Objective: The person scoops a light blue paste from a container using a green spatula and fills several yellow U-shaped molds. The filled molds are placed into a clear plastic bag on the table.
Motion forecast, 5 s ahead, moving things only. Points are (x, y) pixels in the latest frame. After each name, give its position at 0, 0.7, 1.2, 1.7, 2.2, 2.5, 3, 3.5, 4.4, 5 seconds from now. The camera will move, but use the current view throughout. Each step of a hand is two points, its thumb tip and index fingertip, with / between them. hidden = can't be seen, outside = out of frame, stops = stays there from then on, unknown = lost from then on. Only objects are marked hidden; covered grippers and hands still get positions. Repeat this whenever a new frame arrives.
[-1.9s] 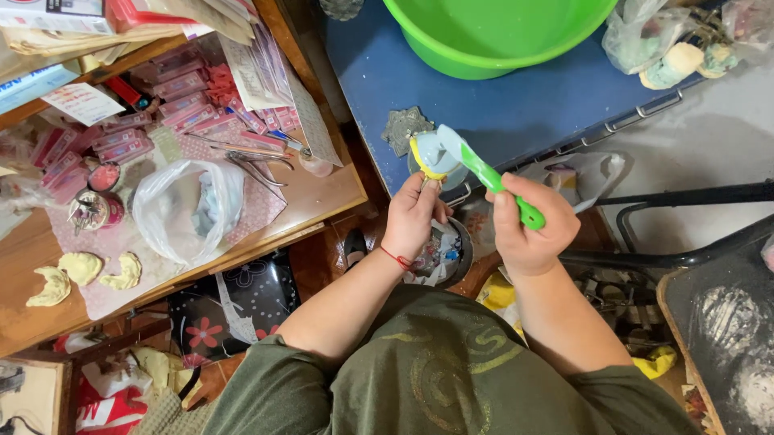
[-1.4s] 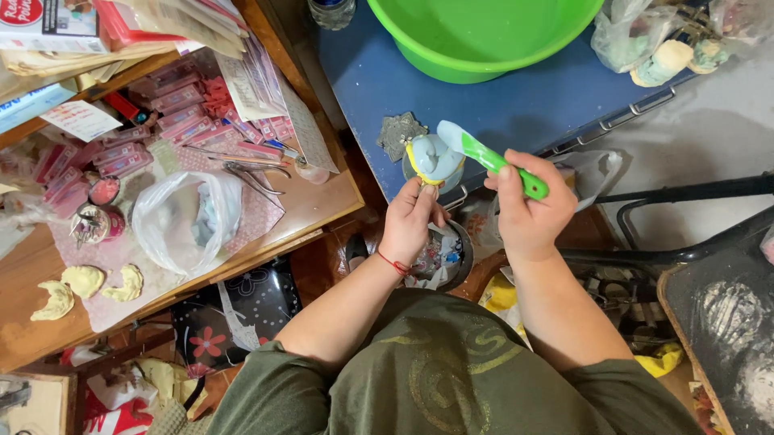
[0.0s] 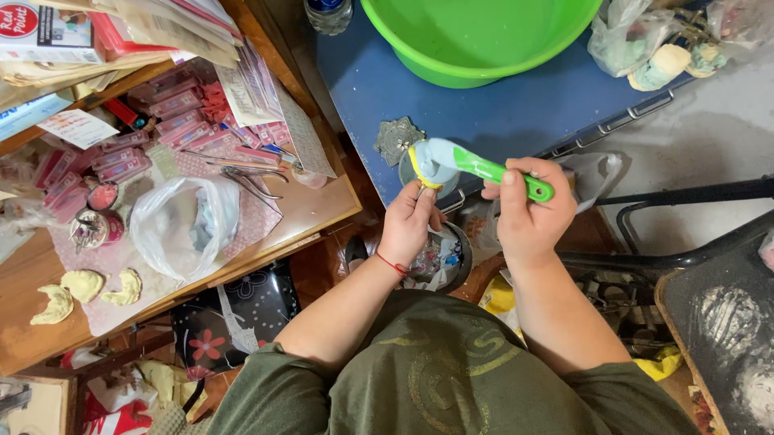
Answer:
green spatula: (489, 170) (484, 168) (467, 180) (483, 193) (502, 166) (454, 185) (461, 193) (488, 177) (511, 174) (510, 175)
yellow U-shaped dental mold: (431, 163) (431, 165) (429, 165) (424, 164) (398, 159) (384, 165) (381, 165) (411, 161) (422, 162) (418, 161)
left hand: (430, 193)/(442, 196) (429, 193)/(443, 195) (426, 194)/(440, 198) (422, 192)/(437, 195) (395, 188)/(410, 185) (383, 192)/(395, 191) (381, 191)/(393, 187) (408, 190)/(422, 189) (415, 189)/(430, 189) (412, 188)/(429, 189)
right hand: (507, 169)/(507, 164) (508, 171)/(507, 165) (479, 182)/(485, 170) (493, 207)/(500, 194) (535, 166)/(528, 160) (459, 190)/(458, 180) (492, 188)/(479, 193) (508, 184)/(512, 172) (528, 187)/(533, 171) (525, 187)/(532, 171)

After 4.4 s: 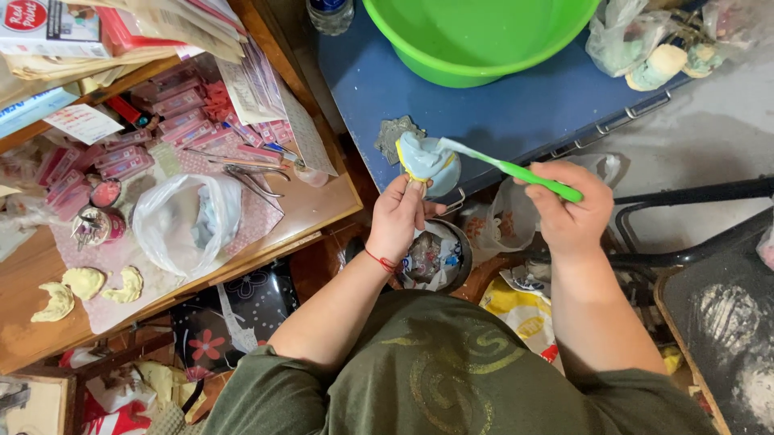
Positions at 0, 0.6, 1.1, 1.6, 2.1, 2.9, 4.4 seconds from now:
green spatula: (510, 169) (509, 171) (506, 162) (477, 163) (500, 182) (466, 215) (500, 188)
right hand: (527, 182)/(532, 166) (524, 182)/(531, 166) (524, 171)/(530, 156) (501, 165)/(499, 150) (543, 166)/(537, 171) (484, 224)/(487, 213) (525, 191)/(524, 179)

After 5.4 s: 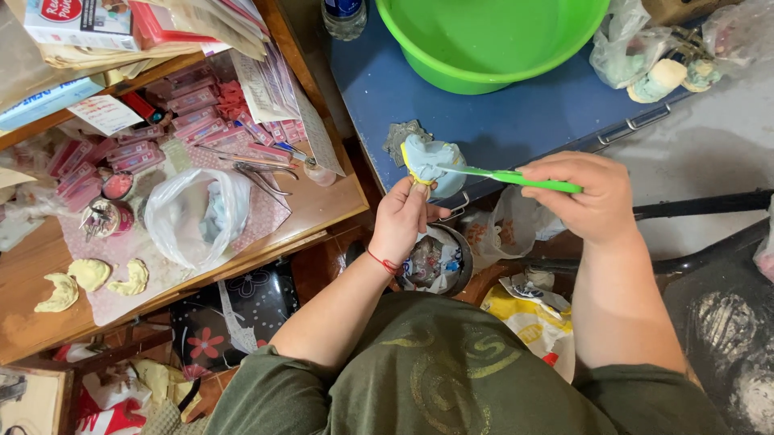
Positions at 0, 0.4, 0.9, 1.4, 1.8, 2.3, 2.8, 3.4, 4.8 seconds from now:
green spatula: (508, 178) (515, 160) (464, 177) (456, 161) stops
yellow U-shaped dental mold: (428, 161) (427, 161) (414, 164) (582, 245) outside outside outside outside hidden
yellow dental mold with green handle: hidden hidden hidden outside outside outside outside outside (614, 386)
left hand: (421, 184)/(430, 196) (421, 189)/(437, 189) (408, 192)/(423, 190) (559, 262)/(562, 271) (710, 434)/outside outside outside outside (446, 358)/(433, 335)
right hand: (520, 189)/(525, 175) (544, 167)/(542, 148) (483, 167)/(493, 165) (557, 352)/(583, 346) outside outside outside outside (639, 385)/(632, 379)

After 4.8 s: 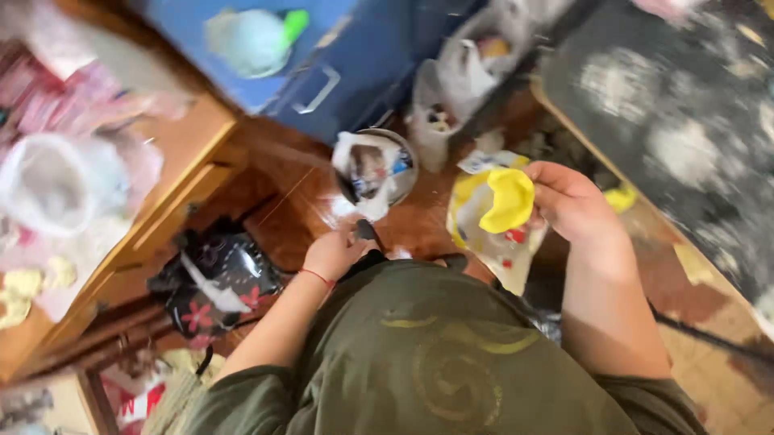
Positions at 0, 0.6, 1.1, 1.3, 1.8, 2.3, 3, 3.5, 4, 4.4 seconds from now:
green spatula: (295, 40) (295, 40) (295, 40) (296, 42) (282, 47) (306, 53) (308, 68) (267, 17) (259, 22) (257, 24)
yellow dental mold with green handle: (508, 201) (319, 144) (191, 130) (204, 115) (202, 64) (186, 58) (182, 63) (208, 41) (215, 42) (208, 48)
left hand: (366, 243)/(356, 228) (278, 201)/(284, 193) (212, 150)/(227, 139) (216, 133)/(220, 125) (228, 85)/(237, 78) (208, 78)/(220, 74) (205, 84)/(218, 80) (216, 68)/(234, 85) (218, 78)/(227, 82) (218, 79)/(230, 83)
right hand: (529, 189)/(521, 186) (328, 163)/(330, 161) (269, 85)/(286, 72) (274, 31)/(282, 11) (254, 37)/(252, 31) (301, 27)/(300, 32) (304, 43)/(303, 47) outside (218, 8)/outside (229, 9)/outside

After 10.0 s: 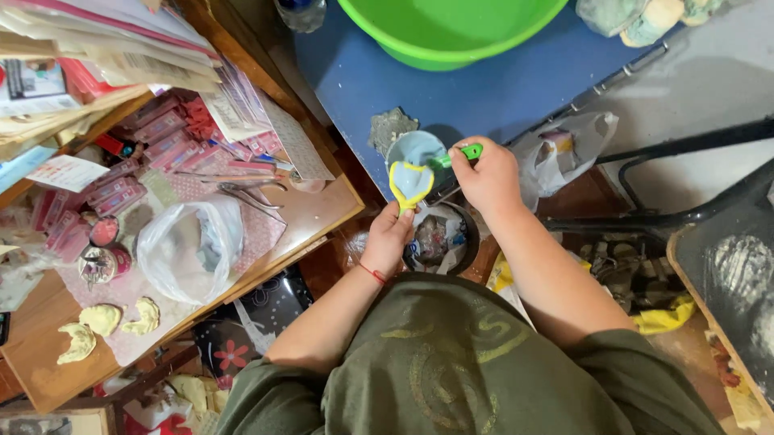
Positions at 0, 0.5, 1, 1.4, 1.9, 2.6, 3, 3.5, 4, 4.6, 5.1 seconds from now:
green spatula: (449, 157) (450, 158) (449, 157) (450, 157) (449, 156) (448, 157) (448, 156) (452, 153) (450, 176) (464, 182) (467, 186)
yellow dental mold with green handle: (410, 184) (408, 183) (408, 183) (406, 183) (411, 185) (407, 183) (409, 183) (393, 174) (378, 172) (406, 174) (416, 177)
left hand: (410, 210)/(420, 213) (408, 209)/(418, 212) (408, 208)/(416, 211) (407, 208)/(416, 212) (410, 211)/(419, 213) (406, 209)/(415, 210) (407, 209)/(416, 212) (397, 205)/(402, 202) (389, 198)/(396, 192) (406, 204)/(415, 207) (412, 206)/(422, 209)
right hand: (454, 154)/(458, 151) (456, 153)/(459, 149) (456, 152)/(458, 149) (455, 152)/(458, 150) (455, 153)/(459, 148) (456, 151)/(459, 149) (458, 151)/(460, 149) (452, 158)/(452, 149) (473, 170)/(464, 166) (474, 187)/(475, 174) (477, 194)/(476, 182)

